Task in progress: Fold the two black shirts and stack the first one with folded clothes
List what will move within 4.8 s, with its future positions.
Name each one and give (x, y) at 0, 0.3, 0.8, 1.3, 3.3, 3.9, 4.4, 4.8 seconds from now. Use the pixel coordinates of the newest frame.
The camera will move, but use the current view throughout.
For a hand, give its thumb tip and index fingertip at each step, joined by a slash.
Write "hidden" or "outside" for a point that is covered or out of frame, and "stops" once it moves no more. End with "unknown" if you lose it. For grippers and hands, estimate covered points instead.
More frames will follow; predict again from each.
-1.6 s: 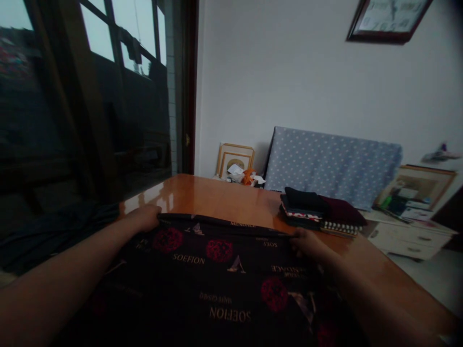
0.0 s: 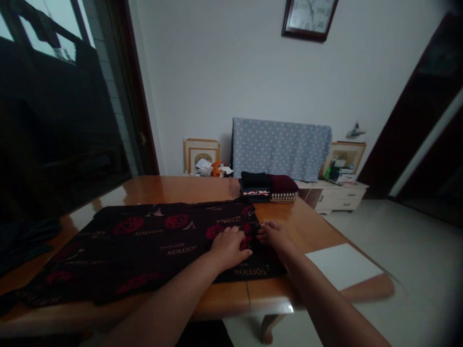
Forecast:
black shirt with red and gold print: (163, 246) (166, 244) (163, 243) (161, 247) (160, 252) (188, 258) (156, 265) (98, 272)
left hand: (250, 252)/(244, 245) (237, 227)/(237, 230) (222, 204)/(225, 205) (231, 233)/(230, 232) (253, 244)/(258, 250) (257, 253)/(260, 234) (89, 255)/(129, 237) (32, 275)/(82, 252)

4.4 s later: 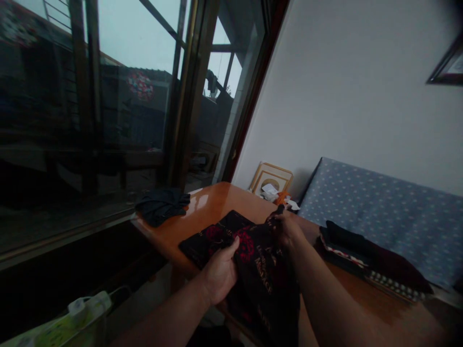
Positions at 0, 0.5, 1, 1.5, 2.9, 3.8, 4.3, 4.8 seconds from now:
black shirt with red and gold print: (257, 270) (229, 250) (229, 263) (239, 265) (276, 269) (275, 277) (273, 275) (272, 273)
left hand: (241, 238)/(256, 237) (204, 230)/(218, 228) (191, 229)/(189, 225) (203, 240)/(200, 231) (237, 238)/(231, 236) (241, 223)/(240, 224) (259, 224)/(257, 219) (257, 222)/(257, 221)

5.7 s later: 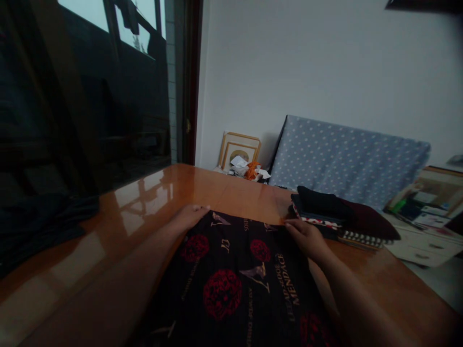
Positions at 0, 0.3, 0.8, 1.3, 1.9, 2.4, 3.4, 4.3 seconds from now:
black shirt with red and gold print: (235, 284) (237, 284) (237, 280) (235, 282) (236, 282) (236, 281) (238, 281) (226, 298)
left hand: (209, 211)/(201, 219) (206, 208)/(200, 209) (207, 222)/(203, 216) unknown
right hand: (288, 227)/(284, 225) (282, 243)/(276, 232) (281, 243)/(276, 232) (276, 234)/(275, 223) unknown

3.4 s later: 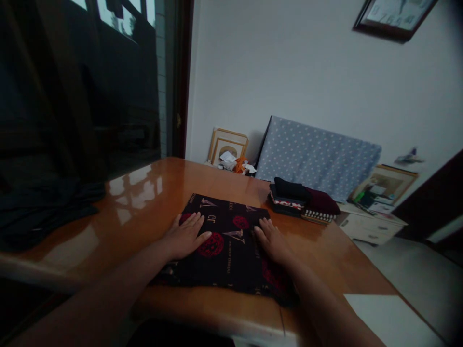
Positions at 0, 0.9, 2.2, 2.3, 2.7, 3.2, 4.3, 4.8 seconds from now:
black shirt with red and gold print: (224, 243) (216, 248) (215, 262) (215, 263) (215, 263) (212, 268) (214, 261) (218, 252)
left hand: (210, 234)/(205, 218) (149, 247)/(157, 243) (139, 286)/(141, 283) (139, 287)/(139, 284) (139, 295)/(137, 292) (125, 296)/(131, 289) (148, 257)/(157, 253) (179, 250)/(181, 235)
right hand: (257, 230)/(260, 221) (239, 240)/(240, 227) (170, 280)/(167, 276) (174, 283)/(169, 281) (177, 288)/(172, 291) (153, 285)/(156, 284) (153, 305)/(144, 296) (204, 258)/(201, 249)

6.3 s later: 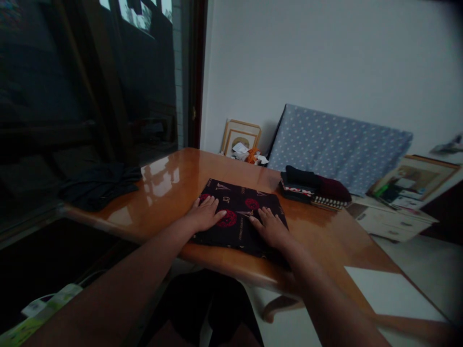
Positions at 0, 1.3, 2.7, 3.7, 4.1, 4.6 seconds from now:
black shirt with red and gold print: (237, 218) (241, 217) (242, 221) (246, 223) (241, 226) (240, 225)
left hand: (228, 212)/(220, 201) (227, 226)/(222, 211) (272, 220)/(268, 219) (265, 235)/(264, 230) (227, 254)/(231, 252) (220, 255)/(224, 251)
right hand: (251, 219)/(258, 210) (310, 252)/(302, 241) (297, 265)/(294, 256) (297, 275)/(293, 276) (287, 267)/(282, 262) (292, 271)/(289, 269)

